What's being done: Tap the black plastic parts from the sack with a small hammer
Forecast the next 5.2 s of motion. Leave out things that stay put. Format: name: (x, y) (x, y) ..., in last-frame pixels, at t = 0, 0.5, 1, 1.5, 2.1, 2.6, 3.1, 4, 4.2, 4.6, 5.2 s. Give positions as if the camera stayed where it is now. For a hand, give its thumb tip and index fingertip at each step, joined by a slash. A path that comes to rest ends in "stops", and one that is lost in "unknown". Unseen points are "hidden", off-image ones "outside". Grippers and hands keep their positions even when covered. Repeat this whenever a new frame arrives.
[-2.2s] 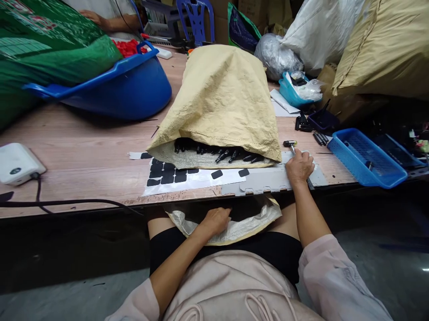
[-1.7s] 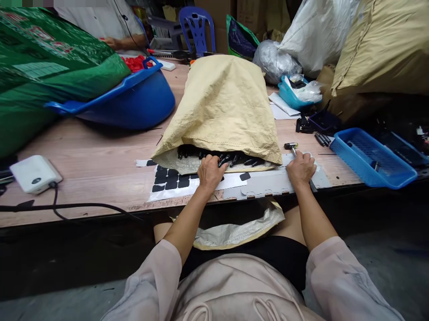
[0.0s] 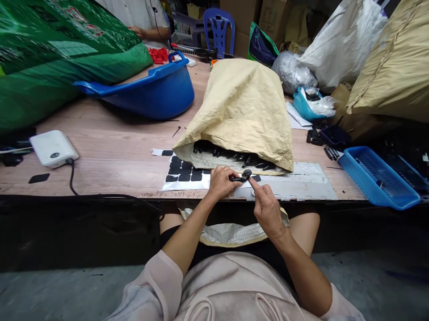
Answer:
small hammer: (251, 182) (305, 169) (301, 163) (300, 163) (299, 162) (299, 162) (299, 162) (299, 162) (300, 162) (282, 172) (252, 181)
black plastic part: (237, 179) (237, 176) (233, 168) (233, 175) (234, 213) hidden hidden hidden hidden hidden hidden
black plastic part: hidden hidden hidden hidden hidden hidden (210, 154) (237, 180) stops
left hand: (241, 183)/(239, 179) (240, 176)/(238, 179) (233, 164)/(236, 173) (233, 169)/(237, 174) (235, 215)/(232, 216) (237, 199)/(237, 201) (212, 156)/(210, 159) (239, 185)/(236, 178) stops
right hand: (258, 193)/(248, 178) (305, 176)/(306, 166) (301, 165)/(300, 160) (300, 165)/(300, 160) (300, 166)/(300, 160) (299, 166)/(300, 160) (299, 166)/(300, 160) (299, 166)/(300, 160) (301, 165)/(300, 159) (282, 179)/(280, 167) (254, 189)/(249, 176)

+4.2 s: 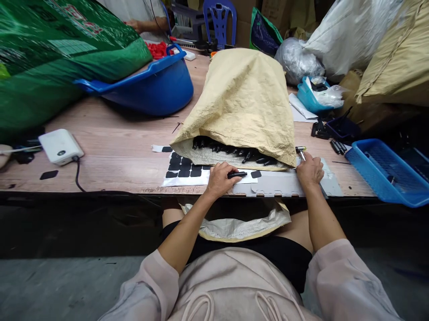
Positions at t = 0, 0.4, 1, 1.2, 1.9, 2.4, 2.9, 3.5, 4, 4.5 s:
small hammer: (303, 157) (283, 168) (252, 177) (253, 179) (300, 156) (299, 156) (299, 155) (299, 155) (298, 155) (314, 153)
black plastic part: (237, 175) (237, 176) (238, 175) (238, 176) (239, 170) (244, 212) hidden hidden hidden hidden
black plastic part: hidden hidden hidden hidden hidden hidden hidden (215, 146) (238, 176) (238, 177)
left hand: (239, 178)/(237, 174) (239, 178)/(238, 174) (240, 179)/(239, 175) (240, 179)/(239, 175) (235, 168)/(234, 176) (242, 215)/(241, 211) (243, 208)/(240, 214) (218, 148)/(216, 147) (237, 178)/(234, 176) (240, 179)/(239, 175)
right hand: (304, 161)/(304, 155) (283, 175)/(281, 162) (253, 186)/(248, 172) (257, 184)/(253, 172) (300, 158)/(299, 152) (299, 158)/(298, 152) (299, 158)/(299, 152) (299, 158)/(299, 152) (298, 158)/(299, 152) (314, 158)/(313, 155)

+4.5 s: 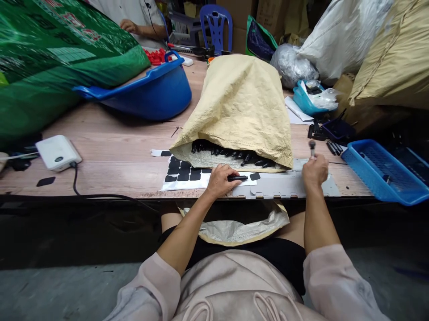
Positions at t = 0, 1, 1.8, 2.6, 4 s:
small hammer: (312, 153) (253, 181) (299, 153) stops
left hand: (240, 181)/(239, 176) (241, 180)/(239, 176) (242, 178)/(239, 176) (246, 215)/(244, 218) (244, 141)/(245, 133)
right hand: (312, 159)/(311, 155) (258, 184)/(252, 173) (298, 153)/(297, 150) stops

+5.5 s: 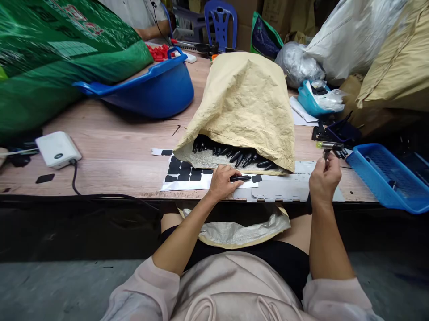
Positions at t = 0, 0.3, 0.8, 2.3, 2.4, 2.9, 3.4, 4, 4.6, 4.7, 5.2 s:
small hammer: (326, 156) (263, 181) (253, 183) (296, 156) (296, 156) (296, 157) (295, 157) (295, 157) (267, 177) (263, 178) (255, 179)
black plastic part: (240, 178) (241, 179) (238, 179) (226, 166) (227, 168) (246, 215) hidden hidden hidden hidden hidden
left hand: (241, 182)/(241, 177) (242, 183)/(241, 177) (242, 182)/(242, 178) (225, 161)/(228, 165) (227, 163)/(230, 166) (245, 216)/(244, 216) (255, 198)/(253, 195) (243, 177)/(242, 174) (243, 181)/(244, 177) stops
right hand: (318, 159)/(318, 152) (262, 185)/(258, 174) (255, 187)/(250, 176) (295, 157)/(294, 154) (295, 157)/(294, 154) (295, 158)/(294, 154) (295, 157)/(293, 154) (294, 157)/(293, 153) (267, 178)/(262, 168) (261, 181)/(256, 171) (258, 183)/(254, 173)

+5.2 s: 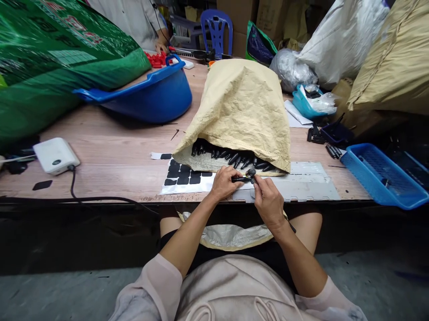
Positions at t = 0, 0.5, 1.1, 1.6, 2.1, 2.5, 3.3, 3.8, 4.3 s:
small hammer: (254, 180) (314, 153) (297, 159) (297, 159) (296, 159) (297, 159) (297, 159) (296, 160) (305, 158)
black plastic part: (241, 179) (241, 180) (242, 172) (234, 167) (227, 166) (246, 188) hidden hidden hidden
black plastic part: hidden hidden hidden hidden hidden hidden hidden (230, 160) (244, 181)
left hand: (242, 183)/(243, 179) (236, 186)/(243, 174) (240, 173)/(240, 178) (230, 164)/(236, 175) (225, 159)/(231, 164) (248, 190)/(249, 191) (245, 206)/(245, 206) (230, 166)/(229, 164) (242, 184)/(242, 180)
right hand: (257, 184)/(253, 175) (311, 160)/(313, 148) (298, 159)/(296, 156) (298, 159)/(296, 156) (298, 159)/(296, 156) (298, 159)/(297, 156) (298, 160)/(296, 155) (297, 160)/(296, 156) (306, 161)/(304, 155)

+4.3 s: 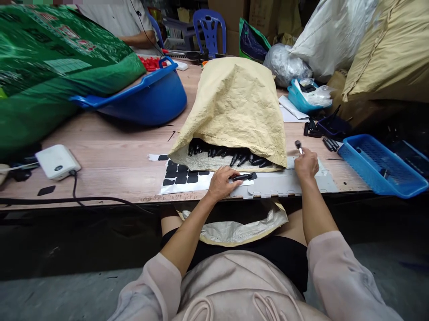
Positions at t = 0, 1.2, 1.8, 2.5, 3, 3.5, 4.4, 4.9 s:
small hammer: (301, 152) (254, 178) (294, 155) (293, 154) (293, 155) (291, 154) (298, 157) (246, 181)
black plastic part: (241, 177) (239, 178) (240, 177) (232, 209) hidden hidden hidden hidden
left hand: (239, 180)/(239, 176) (240, 181)/(240, 177) (241, 179)/(240, 177) (234, 211)/(235, 207) (249, 211)/(250, 210) (243, 161)/(242, 160) (239, 181)/(239, 178) (239, 181)/(242, 177)
right hand: (302, 155)/(300, 149) (257, 183)/(251, 173) (296, 157)/(293, 151) (293, 157)/(292, 151) (292, 157)/(291, 151) (291, 157)/(291, 151) (291, 162)/(290, 152) (252, 186)/(245, 175)

